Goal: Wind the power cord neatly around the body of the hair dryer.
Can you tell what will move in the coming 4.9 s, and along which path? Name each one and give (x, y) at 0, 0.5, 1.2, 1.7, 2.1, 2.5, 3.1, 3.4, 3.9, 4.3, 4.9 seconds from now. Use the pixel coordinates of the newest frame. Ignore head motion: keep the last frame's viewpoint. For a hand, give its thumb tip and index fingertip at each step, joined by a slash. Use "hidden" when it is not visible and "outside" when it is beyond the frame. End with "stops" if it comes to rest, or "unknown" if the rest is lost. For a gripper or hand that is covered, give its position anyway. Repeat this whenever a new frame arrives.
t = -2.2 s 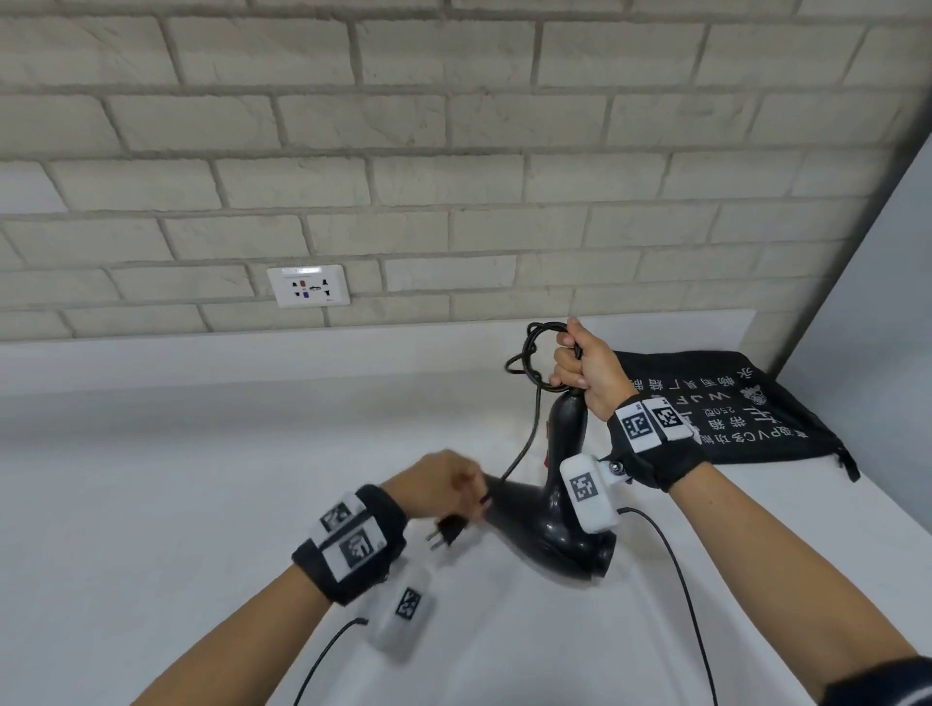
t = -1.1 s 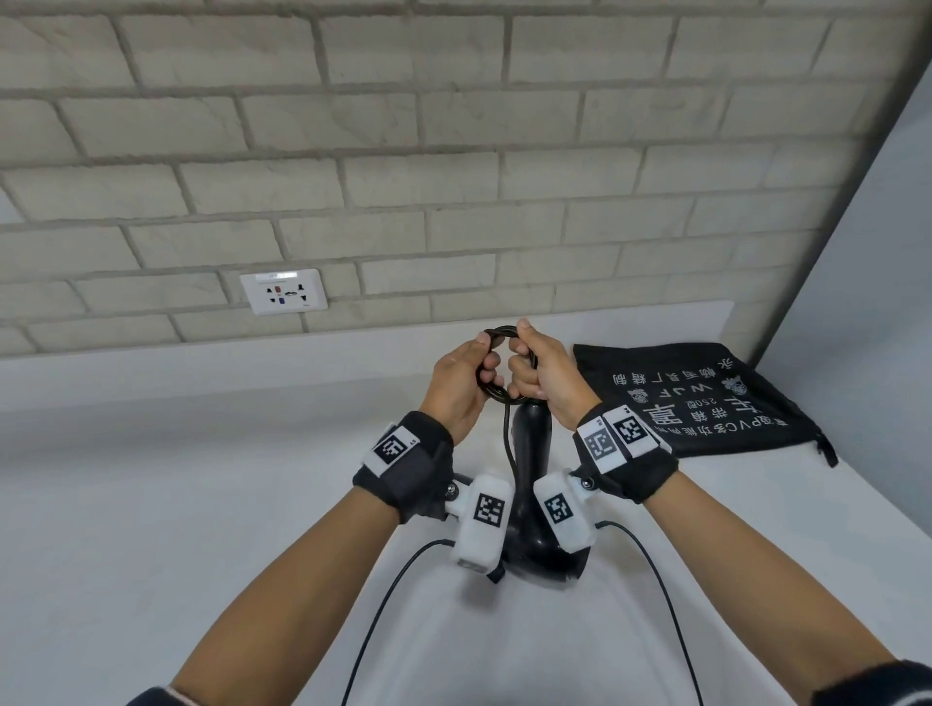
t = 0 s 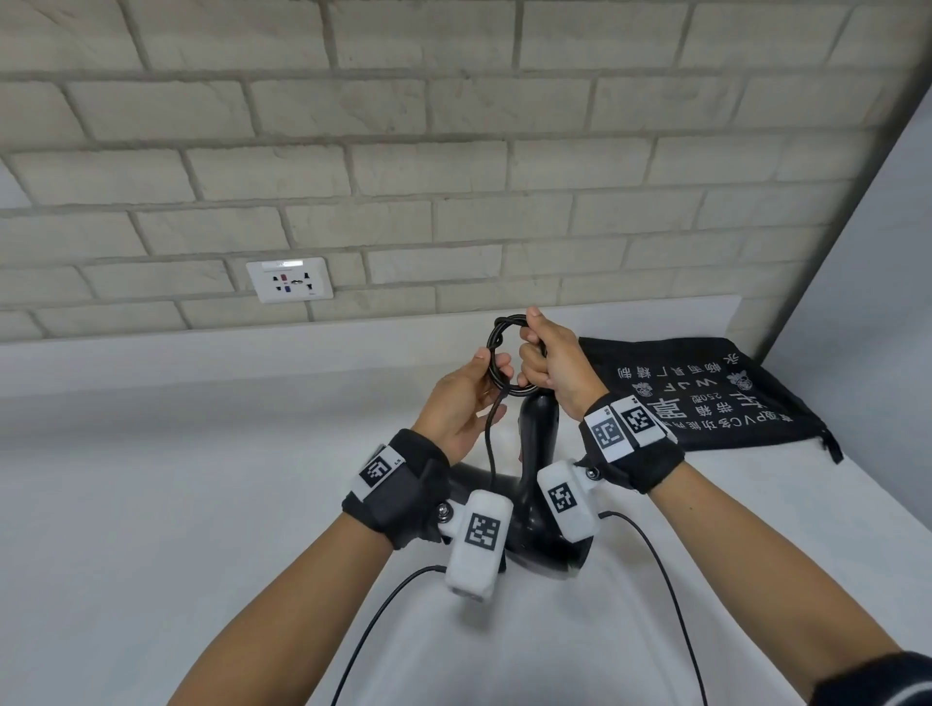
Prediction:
black power cord with plug: (513, 355) (515, 356) (513, 353) (523, 344) (517, 341) (503, 351) (495, 362) (499, 363) (498, 357) (498, 361) (485, 364)
left hand: (484, 346)/(512, 357) (502, 375)/(515, 362) (495, 358)/(502, 348) (504, 352)/(506, 342) (506, 349)/(508, 346) (488, 353)/(494, 358) (479, 349)/(496, 350) (505, 344)/(502, 355) (500, 352)/(514, 374) (482, 340)/(512, 367) (465, 277)/(487, 284)
right hand: (529, 305)/(534, 341) (505, 352)/(518, 347) (485, 397)/(483, 376) (513, 358)/(503, 359) (522, 355)/(513, 358) (516, 345)/(501, 353) (511, 335)/(493, 366) (509, 337)/(494, 367) (511, 334)/(505, 371) (508, 337)/(503, 371) (503, 334)/(492, 373)

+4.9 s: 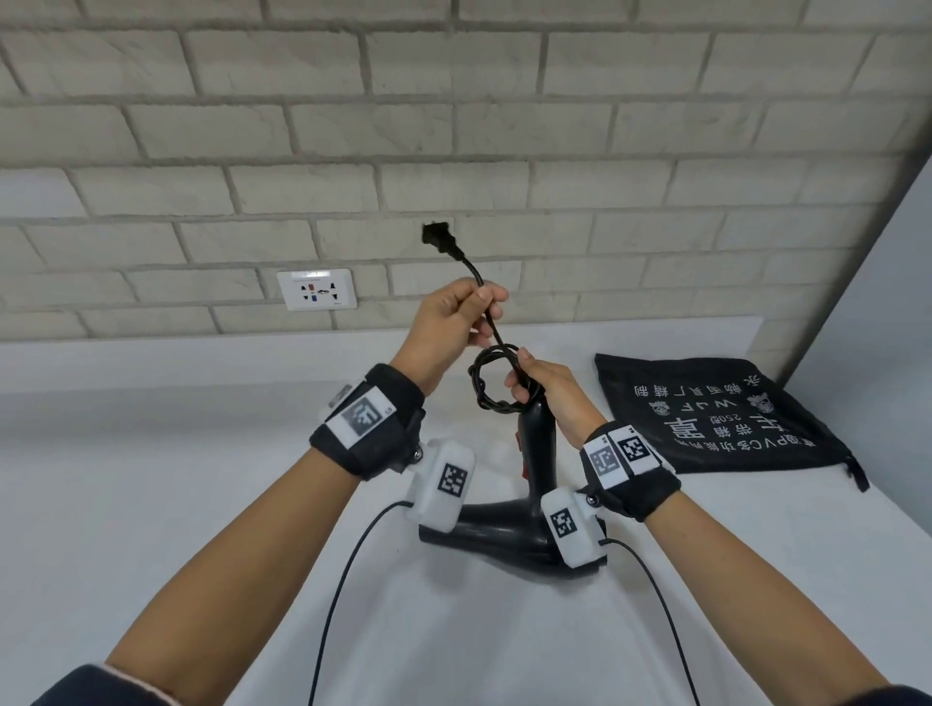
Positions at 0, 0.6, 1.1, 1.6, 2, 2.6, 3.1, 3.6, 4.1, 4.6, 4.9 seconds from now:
black power cord with plug: (501, 374) (487, 389) (493, 389) (492, 389) (495, 395) (497, 383) (504, 375) stops
left hand: (484, 290)/(506, 297) (476, 327)/(477, 352) (489, 366)/(510, 349) (464, 341)/(482, 331) (482, 406)/(487, 406) (476, 352)/(483, 356) (502, 358)/(501, 379) (461, 343)/(484, 355) (445, 314)/(468, 329) (450, 350)/(450, 345) (465, 345)/(466, 354)
right hand: (520, 346)/(508, 384) (501, 358)/(520, 396) (506, 352)/(506, 389) (515, 349)/(519, 389) (514, 351)/(520, 393) (520, 345)/(521, 390) (526, 344)/(519, 382) (528, 344)/(518, 373) (500, 340)/(505, 366) stops

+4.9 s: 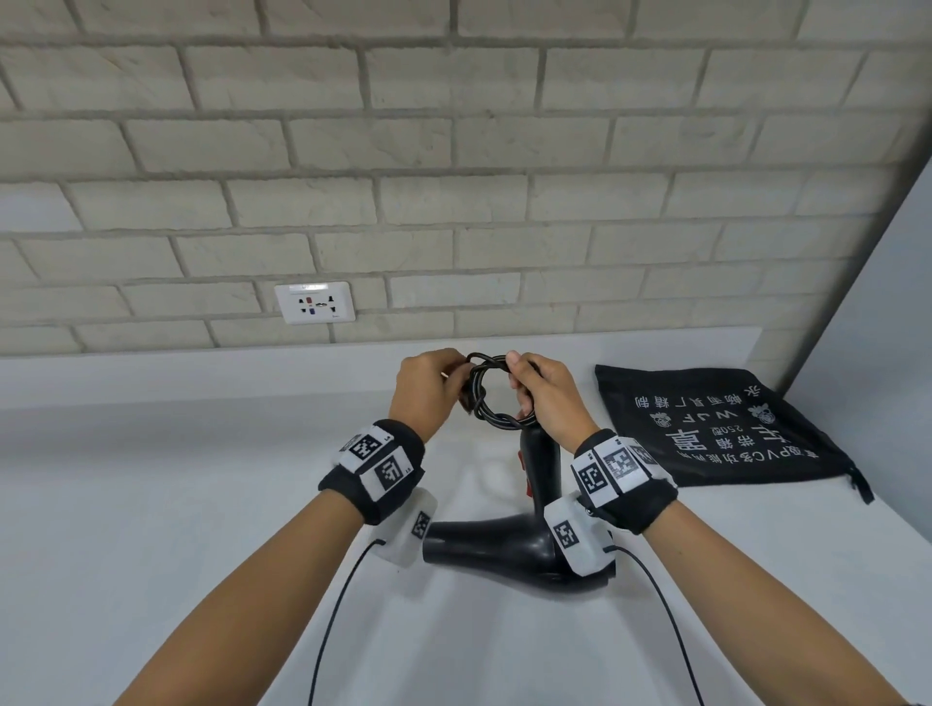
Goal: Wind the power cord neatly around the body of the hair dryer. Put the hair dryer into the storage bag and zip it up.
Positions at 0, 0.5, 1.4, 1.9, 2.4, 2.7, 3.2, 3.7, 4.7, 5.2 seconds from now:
black hair dryer: (532, 533) (532, 532) (534, 531) (530, 531) (534, 527) (534, 525) (531, 524) (531, 614) (521, 660) (500, 687)
black power cord with plug: (501, 390) (504, 386) (506, 392) (505, 392) (509, 383) (502, 383) (498, 380) (488, 444) (488, 511) (488, 511)
left hand: (466, 359)/(467, 369) (476, 364)/(493, 368) (486, 358)/(497, 374) (497, 400)/(497, 385) (486, 401)/(483, 389) (475, 405)/(481, 392) (493, 577)/(489, 507) (469, 681)/(470, 611) outside/(462, 685) (613, 504)/(595, 489)
right hand: (507, 351)/(513, 387) (513, 346)/(518, 385) (508, 351)/(513, 384) (508, 351)/(512, 379) (506, 389)/(506, 379) (511, 400)/(509, 393) (510, 402)/(506, 393) (495, 467)/(494, 446) (546, 518)/(548, 520) (715, 503)/(719, 506)

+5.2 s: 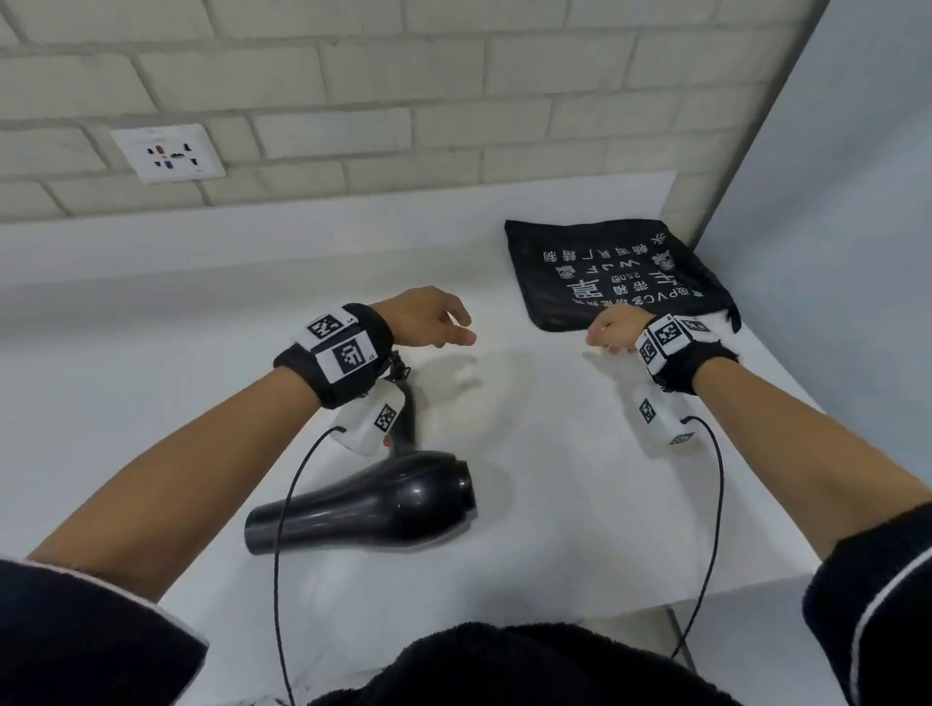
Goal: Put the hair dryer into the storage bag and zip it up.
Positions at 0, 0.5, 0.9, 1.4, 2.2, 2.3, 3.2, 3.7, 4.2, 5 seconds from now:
black storage bag with white print: (609, 272) (611, 269) (598, 278) (525, 292) (460, 283) (459, 282) (488, 303) (477, 306) (471, 302) (492, 280)
left hand: (476, 337)/(468, 329) (573, 328)/(570, 307) (554, 324)/(548, 319) (515, 297)/(504, 303) (533, 322)/(521, 318) (525, 317)/(515, 313) (421, 302)/(408, 302) (361, 310)/(353, 309) (368, 343)/(376, 328) (395, 251)/(413, 253)
right hand: (590, 337)/(598, 342) (693, 332)/(702, 308) (714, 329)/(700, 308) (607, 344)/(599, 332) (543, 331)/(535, 310) (544, 327)/(534, 307) (560, 385)/(563, 370) (560, 362)/(567, 364) (554, 343)/(536, 340) (578, 306)/(564, 241)

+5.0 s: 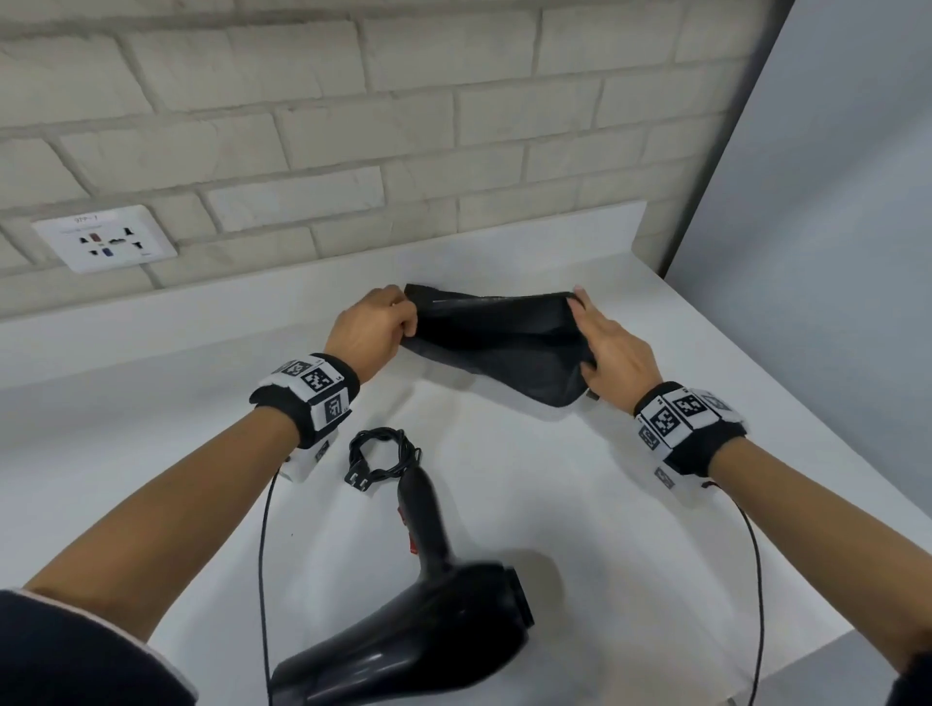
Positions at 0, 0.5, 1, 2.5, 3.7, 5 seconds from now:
black hair dryer: (422, 614) (422, 614) (422, 614) (425, 576) (476, 451) (527, 435)
black power cord with plug: (380, 456) (380, 456) (380, 456) (448, 429) (400, 396) hidden
black storage bag with white print: (495, 342) (496, 349) (487, 374) (517, 380) (503, 375) (473, 381)
left hand: (391, 326)/(410, 326) (405, 375)/(409, 310) (384, 395)/(387, 383) (460, 430)/(441, 419) (442, 506)/(420, 467) (539, 440)/(503, 422)
right hand: (591, 362)/(568, 296) (583, 394)/(558, 330) (539, 423)/(515, 342) (563, 461)/(524, 382) (578, 453)/(558, 370) (563, 412)/(565, 419)

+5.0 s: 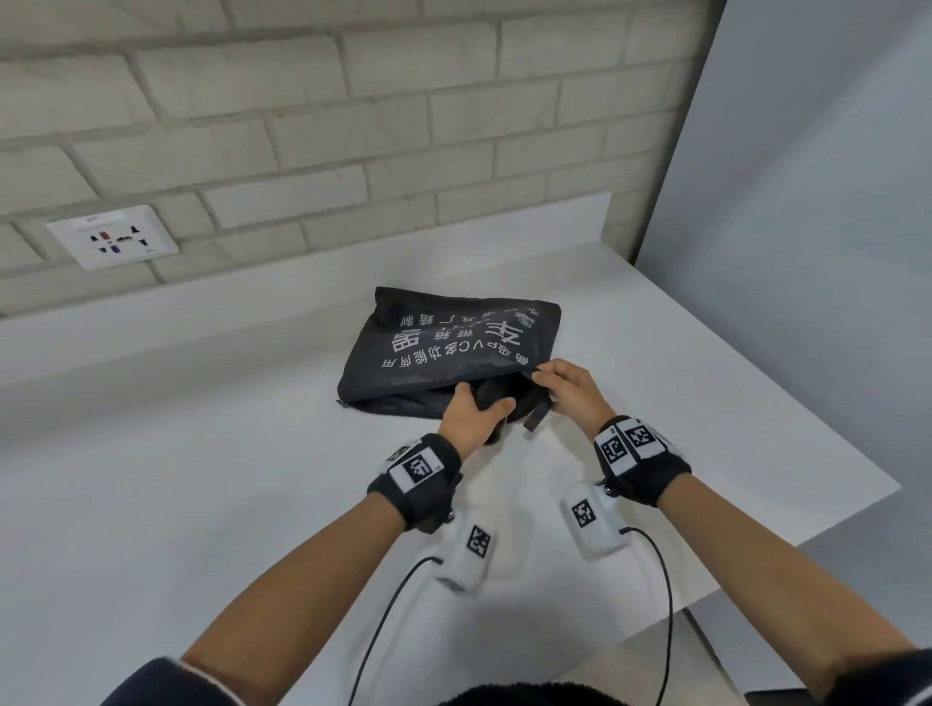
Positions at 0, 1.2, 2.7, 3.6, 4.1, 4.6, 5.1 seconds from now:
black storage bag with white print: (451, 349) (471, 323) (482, 335) (483, 344) (480, 352) (490, 354) (528, 342)
left hand: (512, 398)/(481, 388) (535, 369)/(513, 349) (434, 399)/(430, 414) (425, 411)/(421, 412) (402, 421)/(398, 423) (398, 415)/(388, 386) (457, 404)/(449, 373)
right hand: (534, 374)/(534, 378) (574, 391)/(559, 369) (435, 422)/(448, 428) (545, 402)/(549, 416) (622, 393)/(630, 402) (606, 398)/(634, 400) (558, 349)/(563, 306)

